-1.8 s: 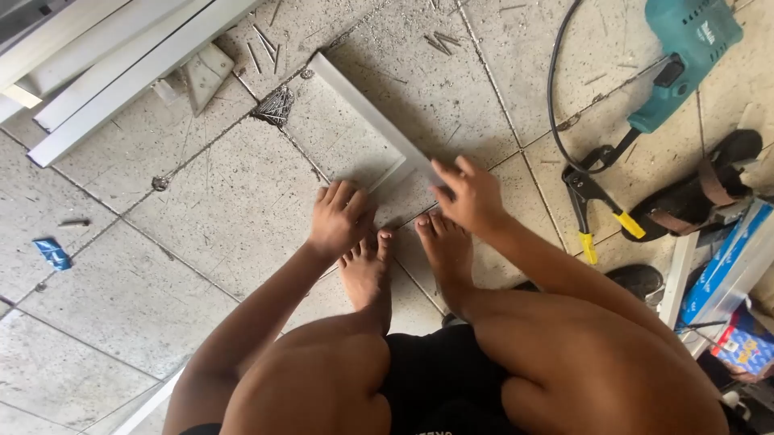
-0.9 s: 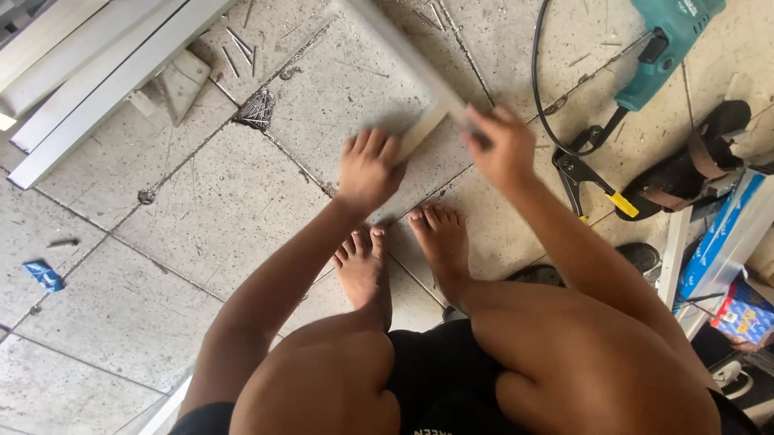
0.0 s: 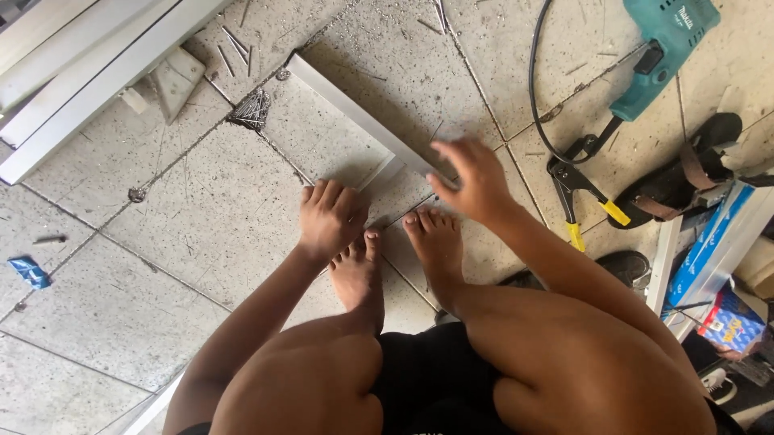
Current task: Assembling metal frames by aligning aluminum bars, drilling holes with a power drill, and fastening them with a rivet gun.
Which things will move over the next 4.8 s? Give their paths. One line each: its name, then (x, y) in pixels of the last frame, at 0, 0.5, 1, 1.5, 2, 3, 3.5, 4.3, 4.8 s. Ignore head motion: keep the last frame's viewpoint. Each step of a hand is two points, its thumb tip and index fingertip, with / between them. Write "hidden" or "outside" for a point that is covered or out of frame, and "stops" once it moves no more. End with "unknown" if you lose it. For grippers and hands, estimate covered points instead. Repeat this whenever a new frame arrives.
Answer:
T-shaped aluminum frame: (392, 162) (398, 158) (407, 164) (409, 159) (422, 127) (429, 127) (440, 125) stops
teal power drill: (663, 39) (663, 39) (663, 39) (644, 5) (707, 220) (472, 158) (426, 138) (409, 138) (414, 146)
left hand: (363, 197)/(353, 200) (395, 192)/(381, 161) (410, 173)/(421, 135) (415, 165)/(424, 133) (412, 139)/(433, 97) (421, 140)/(436, 98) (428, 134)/(438, 98) stops
right hand: (429, 172)/(430, 142) (438, 182)/(433, 157) (674, 63)/(675, 59) (631, 35)/(626, 11) (426, 191)/(435, 185) (573, 239)/(534, 180) (541, 214)/(483, 181) (496, 232)/(453, 193) (505, 212)/(449, 191)

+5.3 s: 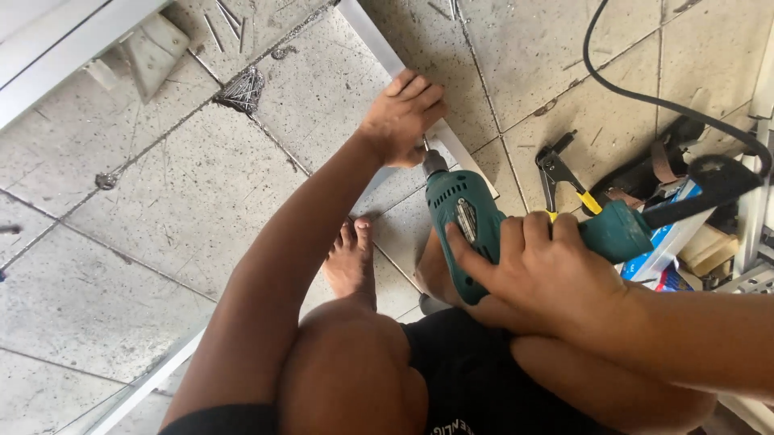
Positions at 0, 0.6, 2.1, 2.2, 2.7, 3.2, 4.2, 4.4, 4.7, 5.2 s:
T-shaped aluminum frame: (438, 135) (435, 132) (362, 81) stops
teal power drill: (474, 230) (486, 226) (668, 46) stops
yellow-handled rivet gun: (556, 173) (556, 173) (517, 224) (495, 219) (315, 227) (334, 219) (389, 217) (401, 207) (481, 192) (484, 171)
small metal rivet: hidden hidden hidden hidden hidden hidden (439, 231) (440, 184) (509, 175) (432, 88)
left hand: (423, 149)/(444, 106) (425, 152)/(445, 110) (439, 270)/(435, 219) (449, 263)/(452, 209) (308, 256)/(290, 247) (345, 235)/(317, 230) (392, 235)/(365, 215) (408, 225)/(376, 207) (476, 217)/(446, 195) (408, 170)/(402, 101)
right hand: (504, 248)/(455, 217) (534, 225)/(471, 198) (504, 254)/(505, 230) (493, 258)/(488, 237) unknown

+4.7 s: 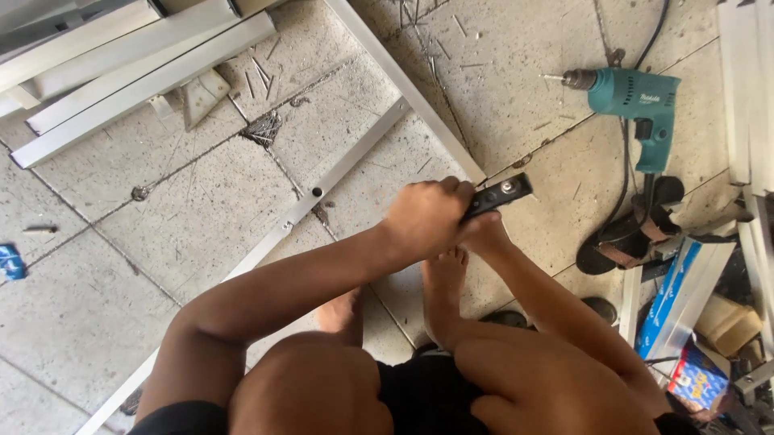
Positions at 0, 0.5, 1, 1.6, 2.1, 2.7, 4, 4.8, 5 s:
T-shaped aluminum frame: (391, 117) (391, 117) (391, 119) (363, 146) (365, 139) stops
yellow-handled rivet gun: (486, 201) (490, 182) (443, 170) (430, 158) (433, 154) (435, 160) (451, 170) (587, 170) (539, 275)
small metal rivet: (508, 186) (447, 118) (403, 122) hidden hidden hidden hidden hidden hidden
left hand: (483, 213)/(458, 199) (427, 181)/(423, 131) (392, 136)/(402, 93) (396, 132)/(400, 102) (401, 119)/(432, 132) (394, 130)/(434, 148) (423, 123)/(455, 150) (376, 271)/(377, 263) (336, 254)/(342, 249)
right hand: (428, 245)/(426, 226) (460, 246)/(460, 241) (455, 201)/(452, 218) (443, 186)/(459, 190) (440, 201)/(468, 201) (447, 214)/(462, 203) (453, 207)/(465, 211) (564, 214)/(586, 202) (520, 153)/(547, 111)

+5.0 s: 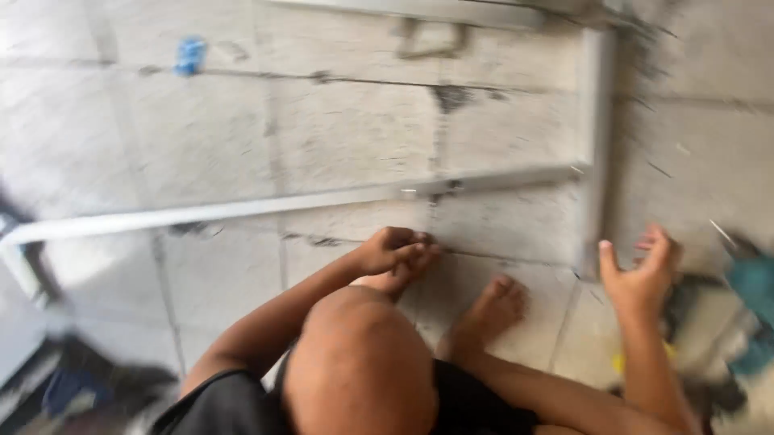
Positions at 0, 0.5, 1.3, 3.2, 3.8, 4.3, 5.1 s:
T-shaped aluminum frame: (508, 180) (288, 200) (72, 193) hidden hidden hidden hidden
left hand: (420, 254)/(423, 252) (264, 191)/(297, 194) (183, 217)/(160, 212) (330, 150)/(348, 105) unknown
right hand: (609, 249)/(655, 227) (504, 247)/(515, 207) (263, 252)/(261, 237) outside outside outside (621, 405)/outside

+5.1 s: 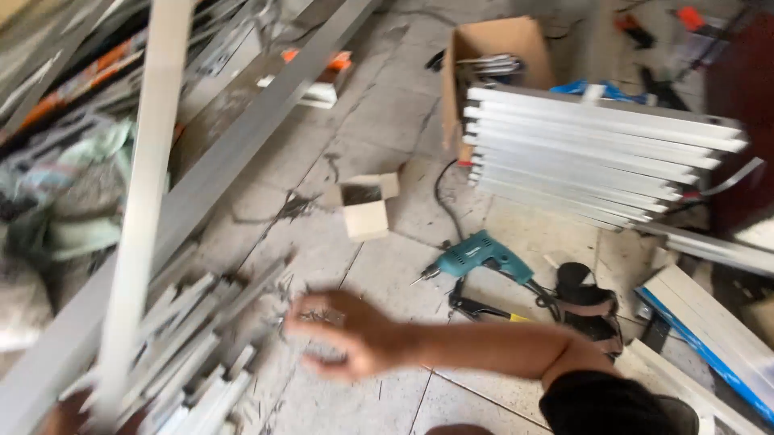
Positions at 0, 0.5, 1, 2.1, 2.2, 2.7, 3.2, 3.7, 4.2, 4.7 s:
long aluminum bar: (143, 205) (267, 362) outside outside outside outside outside outside outside outside
short aluminum bar with bracket: hidden hidden hidden (357, 322) (370, 345) (363, 320) (335, 393) (349, 336) (350, 377) (425, 358)
right hand: (306, 355)/(291, 331) outside/(312, 413) outside (379, 294)/(364, 292) (376, 281)/(362, 281) (356, 286)/(337, 284) (376, 396)/(365, 383) (374, 352)/(361, 335) (402, 373)/(389, 363) (467, 359)/(459, 348)

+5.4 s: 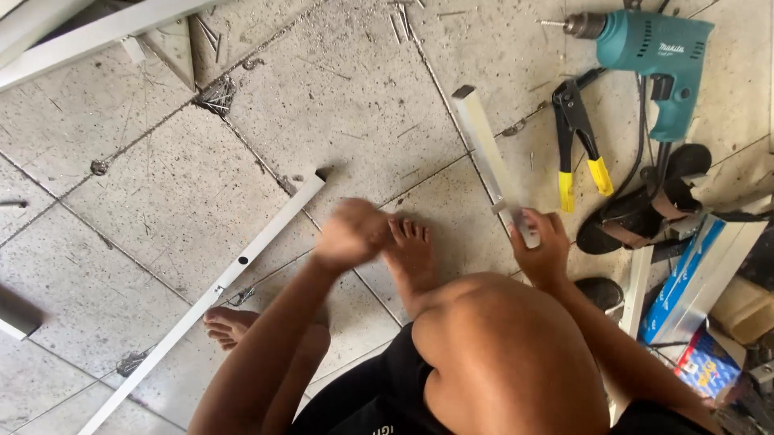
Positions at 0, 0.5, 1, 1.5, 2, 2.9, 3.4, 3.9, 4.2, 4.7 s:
teal power drill: (659, 53) (659, 53) (659, 53) (659, 53) (659, 53) (659, 53) (598, 75) (437, 228) (408, 213) (406, 215)
long aluminum bar: (203, 304) (203, 304) (174, 320) (158, 317) (202, 296) (309, 191) (109, 320) (110, 340) (96, 321) (280, 195)
short aluminum bar with bracket: (493, 163) (482, 162) (377, 117) (369, 112) (366, 116) (387, 128) (400, 136) (370, 89) (370, 81) (374, 79)
left hand: (385, 224)/(378, 214) (383, 154)/(356, 121) (366, 189)/(345, 184) (376, 177)/(356, 172) (382, 176)/(357, 157) (389, 163)/(401, 131) (395, 158)/(408, 126) (403, 161)/(410, 130) (403, 160)/(412, 126) (400, 172)/(416, 125)
right hand: (511, 226)/(523, 211) (501, 238)/(516, 221) (413, 188)/(419, 173) (416, 181)/(417, 160) (416, 181)/(419, 161) (688, 78)/(714, 85) (624, 118)/(623, 97) (525, 284)/(520, 220) (503, 270)/(496, 210) (509, 275)/(486, 208)

